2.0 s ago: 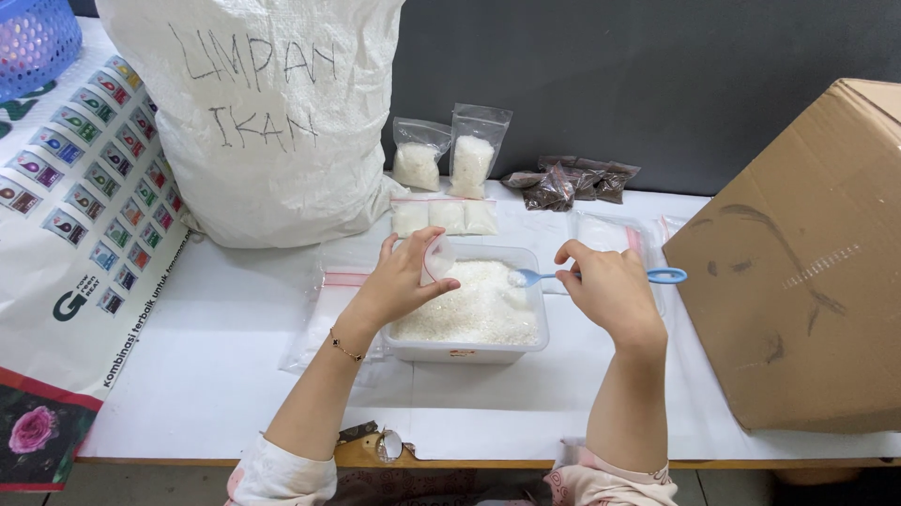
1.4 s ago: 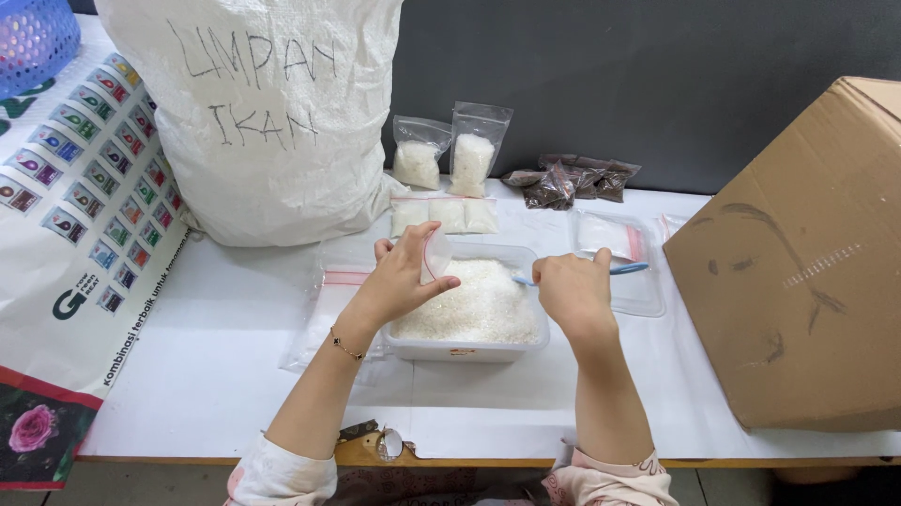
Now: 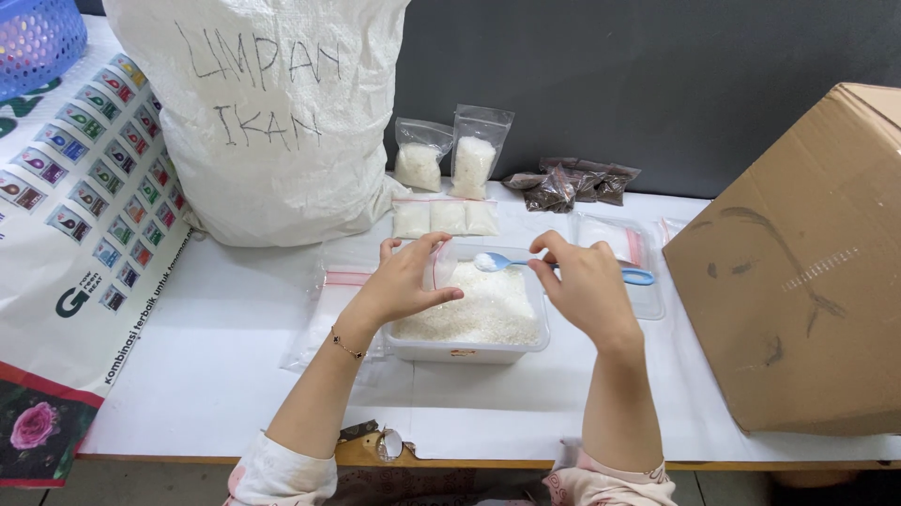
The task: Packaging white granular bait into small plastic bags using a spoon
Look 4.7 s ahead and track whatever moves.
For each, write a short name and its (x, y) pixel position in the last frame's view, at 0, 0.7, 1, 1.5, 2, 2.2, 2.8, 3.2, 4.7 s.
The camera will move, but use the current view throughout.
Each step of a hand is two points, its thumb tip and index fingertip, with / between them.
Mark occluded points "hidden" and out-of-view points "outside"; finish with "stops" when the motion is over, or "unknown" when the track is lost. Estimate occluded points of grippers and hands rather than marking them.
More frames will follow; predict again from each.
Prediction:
blue plastic spoon: (566, 268) (524, 273) (515, 276) (519, 274) (523, 274) (525, 272) (542, 265) (588, 242) (598, 269)
right hand: (537, 266)/(534, 253) (491, 270)/(490, 261) (479, 274)/(480, 268) (482, 270)/(481, 267) (486, 267)/(486, 265) (486, 267)/(485, 264) (506, 258)/(506, 252) (571, 235)/(576, 218) (569, 272)/(566, 271)

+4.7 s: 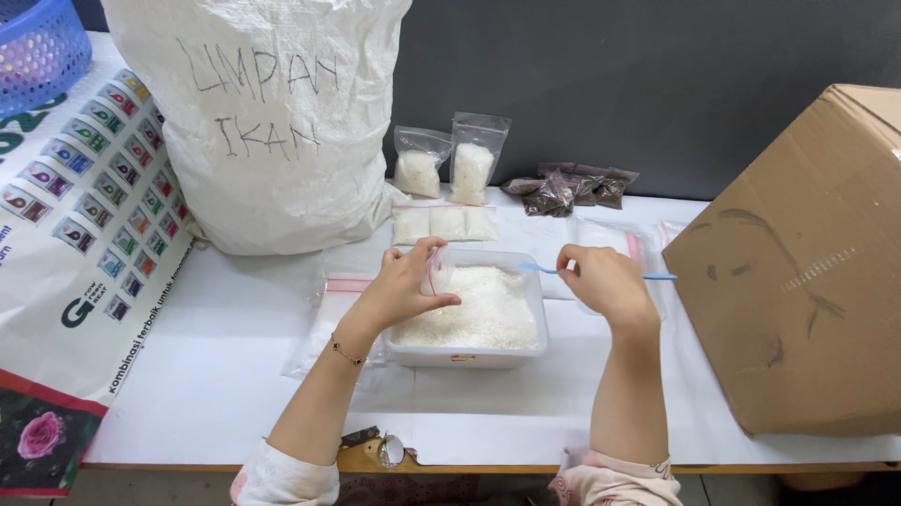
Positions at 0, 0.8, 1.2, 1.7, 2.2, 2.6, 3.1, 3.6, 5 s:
blue plastic spoon: (597, 273) (585, 292) (567, 279) (529, 291) (526, 289) (526, 288) (528, 285) (549, 305) (577, 294)
small clear zip bag with red seal: (435, 270) (435, 271) (438, 275) (439, 277) (438, 277) (439, 276) (439, 274) (361, 223) (426, 259)
left hand: (458, 309)/(443, 251) (459, 309)/(445, 249) (460, 312)/(452, 251) (460, 313)/(452, 251) (460, 315)/(452, 252) (461, 315)/(453, 253) (461, 310)/(456, 239) (383, 220)/(359, 192) (462, 274)/(436, 224)
right hand: (568, 276)/(566, 275) (559, 289)/(554, 296) (543, 273)/(536, 273) (496, 281)/(497, 282) (491, 278)/(494, 281) (491, 275)/(496, 279) (495, 272)/(500, 277) (526, 311)/(524, 315) (546, 290)/(546, 294)

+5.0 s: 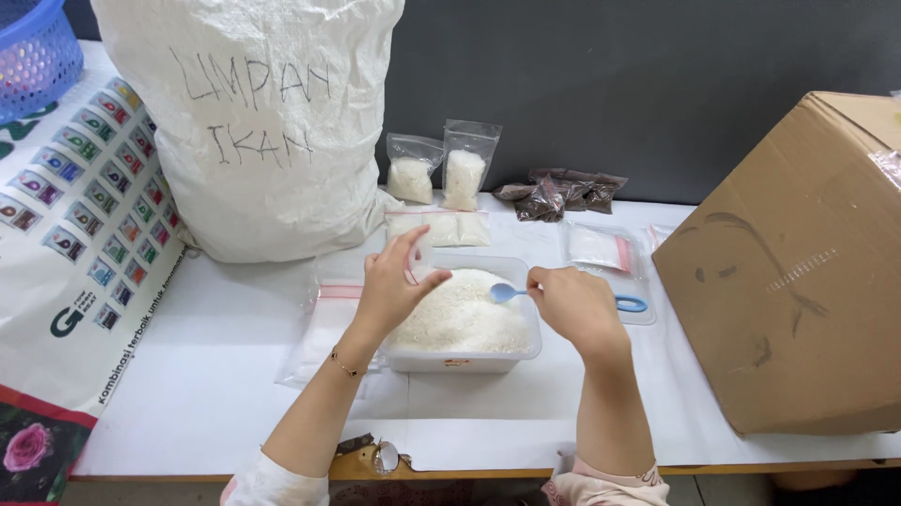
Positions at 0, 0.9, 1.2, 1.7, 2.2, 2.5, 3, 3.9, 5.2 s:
blue plastic spoon: (567, 297) (573, 287) (547, 284) (560, 289) (530, 287) (527, 291) (522, 287) (551, 292) (572, 264)
small clear zip bag with red seal: (418, 264) (435, 281) (443, 291) (432, 278) (439, 279) (439, 280) (441, 282) (429, 268) (430, 265)
left hand: (454, 279)/(428, 229) (464, 307)/(449, 250) (467, 328)/(462, 265) (465, 309)/(438, 239) (463, 313)/(448, 244) (463, 314)/(451, 250) (462, 314)/(452, 254) (456, 288)/(429, 240) (458, 287)/(430, 240)
right hand: (538, 293)/(538, 297) (546, 281)/(544, 283) (519, 283)/(514, 284) (536, 284)/(531, 287) (504, 282)/(497, 280) (499, 285)/(494, 285) (490, 281)/(487, 278) (514, 291)/(510, 288) (545, 270)/(541, 263)

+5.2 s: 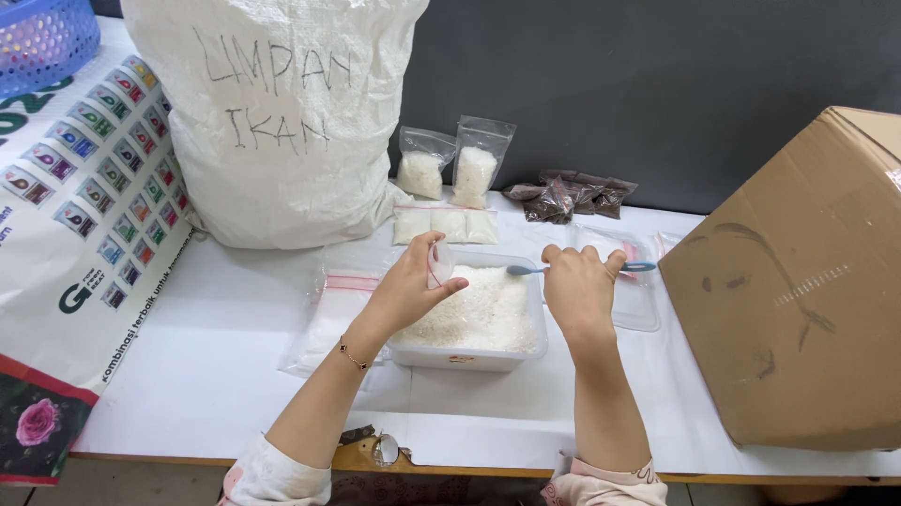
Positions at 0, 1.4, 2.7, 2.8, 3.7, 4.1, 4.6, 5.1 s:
blue plastic spoon: (580, 268) (527, 272) (551, 258) (558, 255) (532, 242) (546, 247) (559, 254) (543, 254)
small clear zip bag with red seal: (439, 261) (438, 265) (442, 267) (442, 270) (452, 280) stops
left hand: (467, 285)/(440, 237) (465, 288)/(439, 239) (468, 294)/(444, 241) (467, 299)/(445, 247) (470, 314)/(459, 263) stops
right hand: (553, 272)/(549, 265) (529, 273)/(516, 271) (555, 227)/(551, 244) (564, 224)/(558, 241) (562, 214)/(544, 232) (573, 230)/(550, 242) (588, 244)/(561, 254) (539, 245)/(538, 253)

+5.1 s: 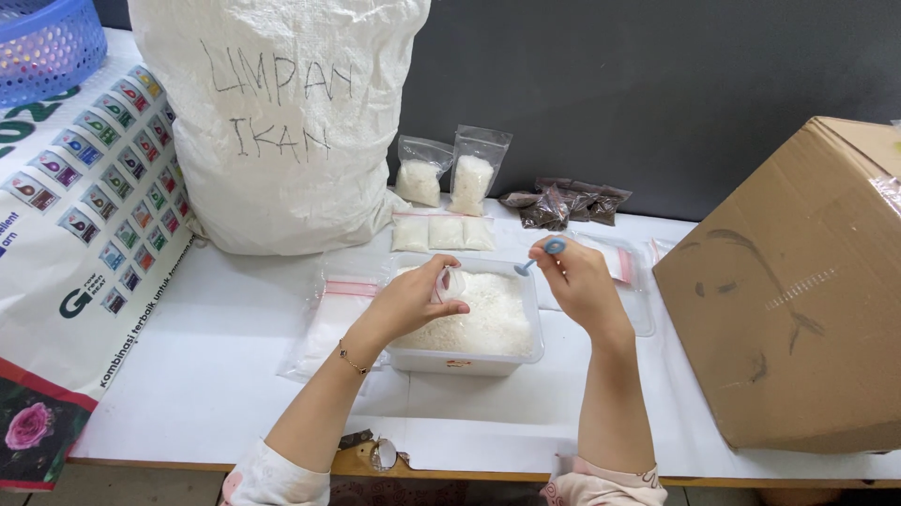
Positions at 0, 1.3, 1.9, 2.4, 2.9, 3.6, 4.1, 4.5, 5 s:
blue plastic spoon: (539, 257) (564, 260) (565, 256) (555, 240) (531, 253) (562, 251) (534, 275) (541, 283) (564, 265)
right hand: (535, 248)/(534, 256) (574, 232)/(565, 250) (578, 226)/(568, 241) (591, 209)/(571, 224) (553, 235)/(534, 246) (568, 235)/(559, 249) (531, 272)/(533, 286) (537, 275)/(540, 293) (575, 244)/(565, 264)

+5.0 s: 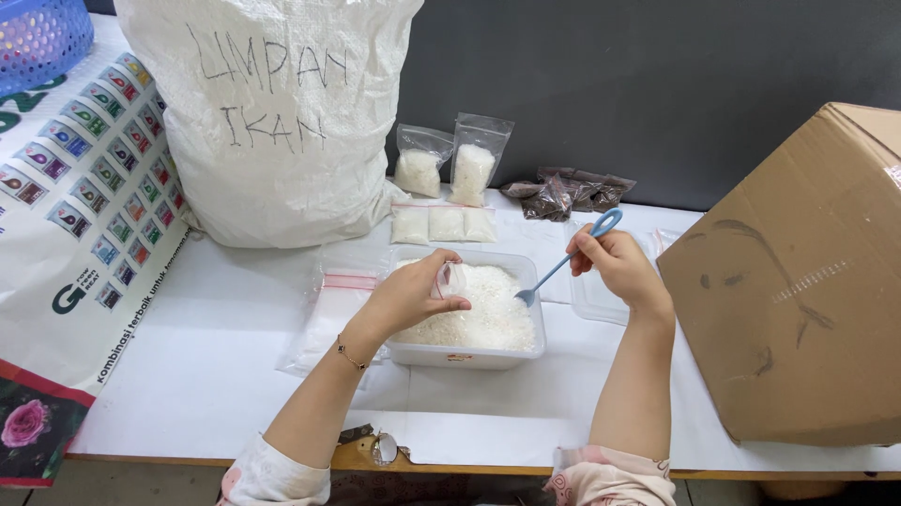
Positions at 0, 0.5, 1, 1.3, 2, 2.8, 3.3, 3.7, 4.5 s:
blue plastic spoon: (567, 257) (567, 249) (579, 227) (557, 234) (545, 250) (538, 272) (527, 273) (495, 290) (509, 274)
right hand: (579, 237)/(568, 256) (581, 219)/(568, 238) (617, 200)/(593, 213) (598, 207)/(572, 221) (575, 236)/(549, 248) (540, 259)/(539, 281) (532, 256)/(529, 277) (494, 280)/(494, 294) (510, 262)/(509, 279)

